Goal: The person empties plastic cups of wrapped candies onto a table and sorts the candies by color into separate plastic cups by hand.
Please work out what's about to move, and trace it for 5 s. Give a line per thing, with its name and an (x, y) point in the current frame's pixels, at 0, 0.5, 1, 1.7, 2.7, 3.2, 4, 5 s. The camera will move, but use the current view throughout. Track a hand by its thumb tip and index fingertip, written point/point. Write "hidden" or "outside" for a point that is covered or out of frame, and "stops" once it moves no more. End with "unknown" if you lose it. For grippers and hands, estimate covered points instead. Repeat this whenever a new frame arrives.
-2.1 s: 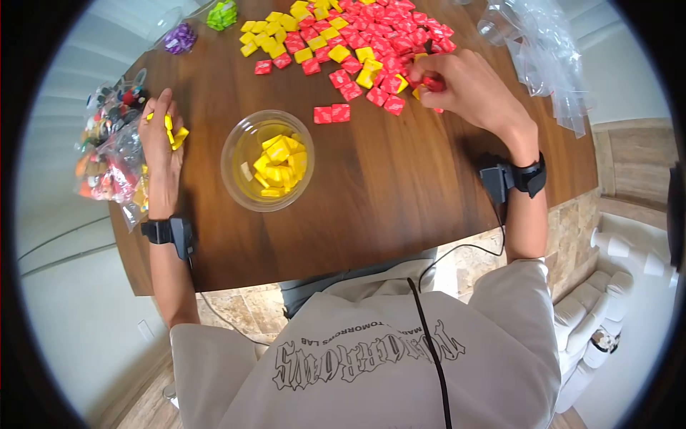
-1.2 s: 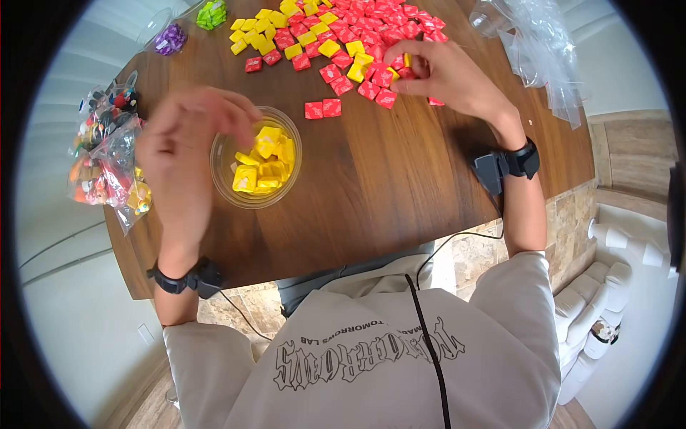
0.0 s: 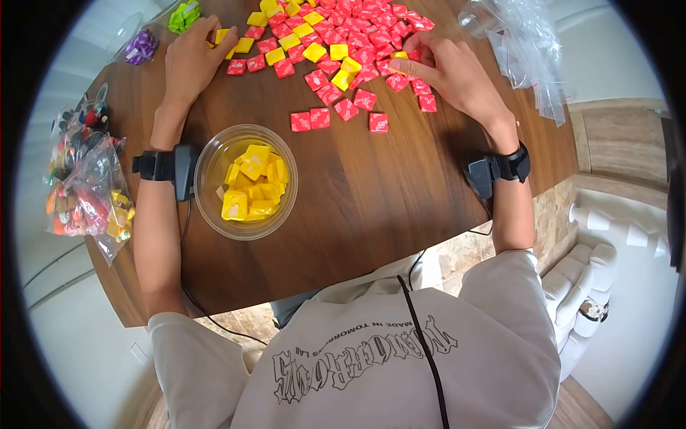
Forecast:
handful of yellow wrapped candies: (222, 40) (135, 110) (219, 202) hidden hidden hidden hidden hidden
handful of yellow wrapped candies: (401, 57) (409, 59) (250, 108) hidden hidden hidden hidden hidden
handful of yellow wrapped candies: (255, 24) (255, 24) (255, 24) (222, 49) (212, 48) (198, 34) (185, 42) (191, 37)
handful of yellow wrapped candies: hidden hidden hidden (330, 79) (330, 79) (346, 83) (348, 80) (373, 50)
left hand: (232, 30)/(212, 35) (122, 74)/(136, 84) (137, 129)/(167, 151) (226, 51)/(217, 21) (229, 31)/(210, 42) (195, 24)/(207, 28) (209, 12)/(215, 23) (186, 2)/(208, 4)
right hand: (396, 66)/(420, 60) (405, 44)/(393, 37) (231, 43)/(204, 78) (352, 61)/(350, 41) (354, 49)/(369, 66) (365, 93)/(373, 78) (344, 93)/(362, 79) (378, 11)/(356, 21)

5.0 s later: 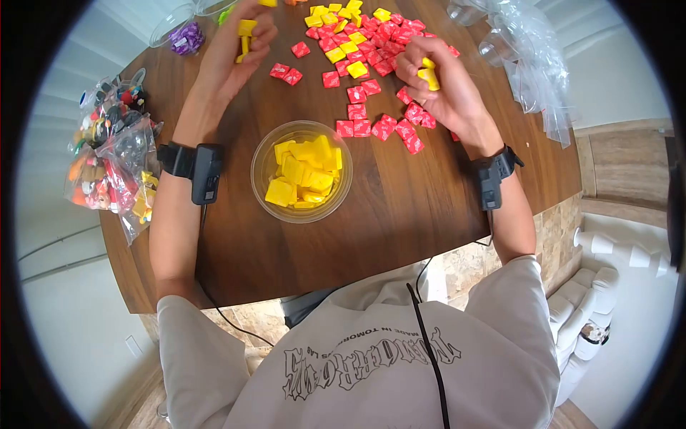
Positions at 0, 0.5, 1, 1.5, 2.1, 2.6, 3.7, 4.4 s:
handful of yellow wrapped candies: (247, 36) (314, 29) (321, 56) (299, 59) (305, 176) hidden hidden hidden
handful of yellow wrapped candies: (429, 75) (370, 45) (353, 50) (340, 54) (308, 92) (258, 167) hidden hidden
left hand: (252, 2)/(270, 9) (335, 31)/(337, 20) (324, 68)/(321, 53) (304, 73)/(294, 60) (320, 180)/(324, 154) (261, 162)/(246, 109) (210, 134)/(237, 110) (326, 23)/(323, 12)
right hand: (422, 41)/(405, 48) (352, 55)/(352, 65) (358, 27)/(360, 28) (326, 65)/(355, 54) (330, 74)/(349, 64) (265, 117)/(254, 141) (267, 176)/(242, 129) (375, 16)/(377, 6)

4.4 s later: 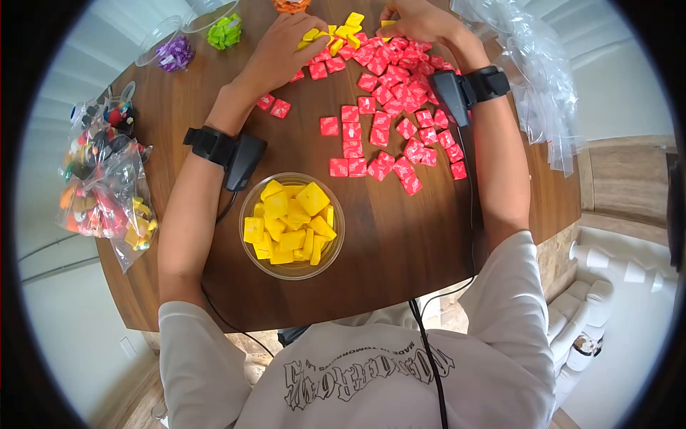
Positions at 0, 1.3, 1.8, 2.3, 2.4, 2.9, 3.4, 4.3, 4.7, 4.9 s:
handful of yellow wrapped candies: (312, 38) (267, 37) (305, 56) (279, 36) (280, 38) (318, 26) (306, 34) (287, 222) (289, 224) (280, 221)
handful of yellow wrapped candies: (387, 26) (374, 6) (351, 29) (379, 2) (378, 8) (352, 31) (351, 24) (330, 43) (348, 28) (342, 37)
left hand: (323, 41)/(320, 28) (274, 10)/(280, 23) (297, 64)/(295, 57) (290, 37)/(293, 31) (295, 33)/(306, 16) (326, 33)/(321, 18) (324, 38)/(305, 29) (304, 225)/(295, 220) (308, 213)/(303, 218) (296, 210)/(293, 212)
right hand: (377, 32)/(380, 20) outside/(371, 13) (344, 36)/(364, 29) outside outside/(352, 9) (344, 24)/(349, 35) (321, 29)/(326, 35) (314, 60)/(322, 46) (339, 36)/(342, 31) (326, 50)/(332, 37)

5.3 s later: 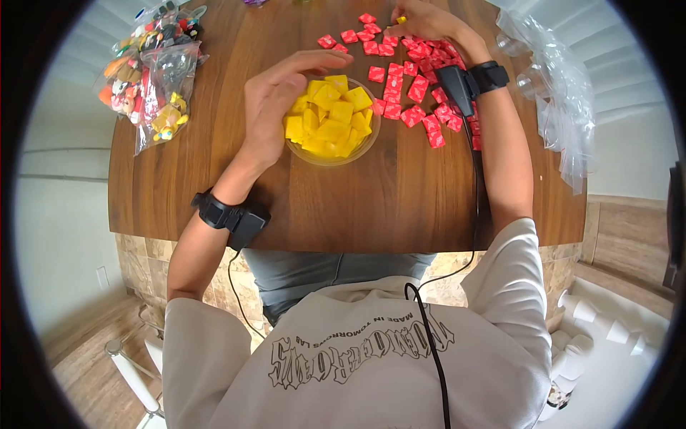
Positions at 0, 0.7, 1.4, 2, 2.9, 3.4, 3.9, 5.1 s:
clear plastic cup: (331, 119) (331, 119) (331, 119) (331, 119) (331, 119) (331, 119) (331, 119) outside
handful of yellow wrapped candies: (401, 19) (370, 52) (327, 128) hidden hidden hidden hidden hidden
single yellow wrapped candy: hidden hidden (288, 208) (288, 208) (308, 223) (307, 124) hidden hidden
left hand: (299, 76)/(336, 66) (318, 91)/(348, 86) (301, 84)/(328, 74) (293, 87)/(325, 84) (302, 228)/(309, 217) (298, 128)/(309, 111) (235, 68)/(251, 56) (260, 68)/(269, 70)
right hand: (383, 35)/(396, 30) (317, 63)/(321, 44) (304, 134)/(299, 108) (286, 126)/(293, 77) (303, 114)/(300, 89) (365, 31)/(315, 45) (294, 161)/(287, 76) outside

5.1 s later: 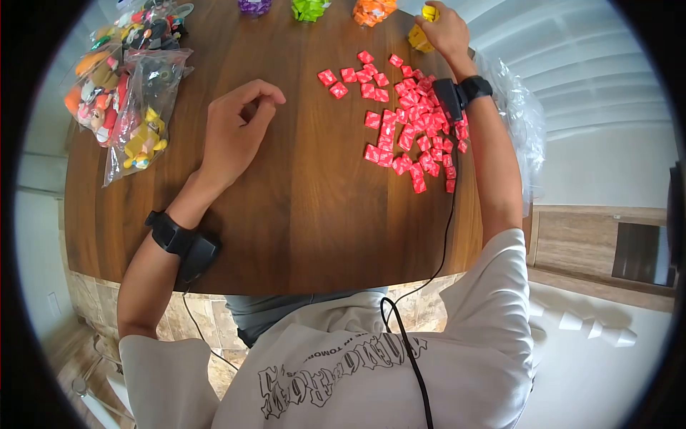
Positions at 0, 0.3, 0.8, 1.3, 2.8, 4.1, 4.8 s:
clear plastic cup: hidden hidden (484, 82) (371, 192) (377, 189) stops
handful of red wrapped candies: (359, 82) (359, 82) (359, 82) (359, 82) (350, 99) (329, 74) (334, 63)
handful of red wrapped candies: (418, 129) (418, 129) (418, 129) (418, 129) (386, 112) (387, 114) (405, 112)
left hand: (264, 100)/(273, 104) (269, 100)/(277, 102) (266, 99)/(278, 101) (270, 100)/(277, 98) (372, 120)/(377, 94) (357, 85)/(336, 82) (375, 52)/(366, 55)
right hand: (412, 14)/(427, 2) (414, 19)/outside (487, 87)/(494, 86) (390, 241)/(389, 230) (384, 125)/(388, 96) (394, 114)/(392, 104) (410, 105)/(408, 98)

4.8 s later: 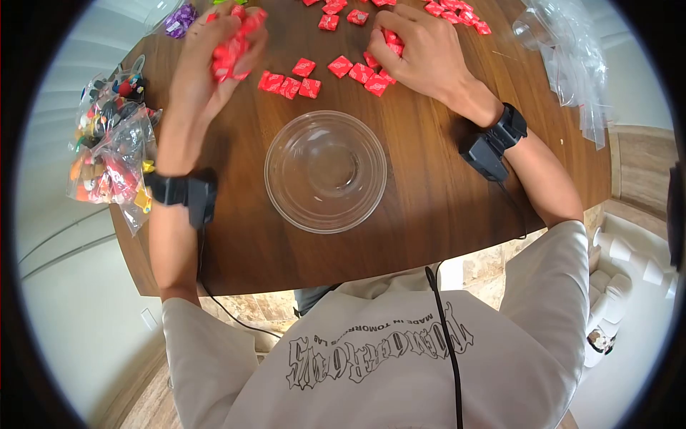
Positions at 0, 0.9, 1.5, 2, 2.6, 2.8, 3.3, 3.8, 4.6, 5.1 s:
handful of red wrapped candies: (234, 48) (337, 171) stops
handful of red wrapped candies: (391, 43) (324, 160) (325, 168) hidden hidden hidden hidden hidden hidden hidden
handful of red wrapped candies: hidden hidden (320, 5) (344, 1) (324, 44) (320, 53) (294, 46) (259, 33) (368, 195) (347, 178)
handful of red wrapped candies: hidden (435, 7) (435, 7) (438, 2) (386, 70) (371, 70) (374, 54) (375, 54) (382, 49) (387, 52)
left hand: (245, 15)/(240, 25) (274, 102)/(293, 51) (314, 90)/(327, 34) (352, 22)/outside (344, 60)/(332, 19) (337, 60)/(327, 31) (318, 44)/(308, 37) (287, 21)/(284, 24) (349, 181)/(348, 178) (303, 143)/(305, 122)
right hand: (379, 34)/(376, 26) (260, 122)/(257, 135) (250, 177)/(292, 186) outside (366, 118)/(356, 40) (355, 103)/(349, 44) (360, 67)/(369, 37) (362, 65)/(373, 32) (371, 53)/(375, 32) (370, 55)/(382, 37)

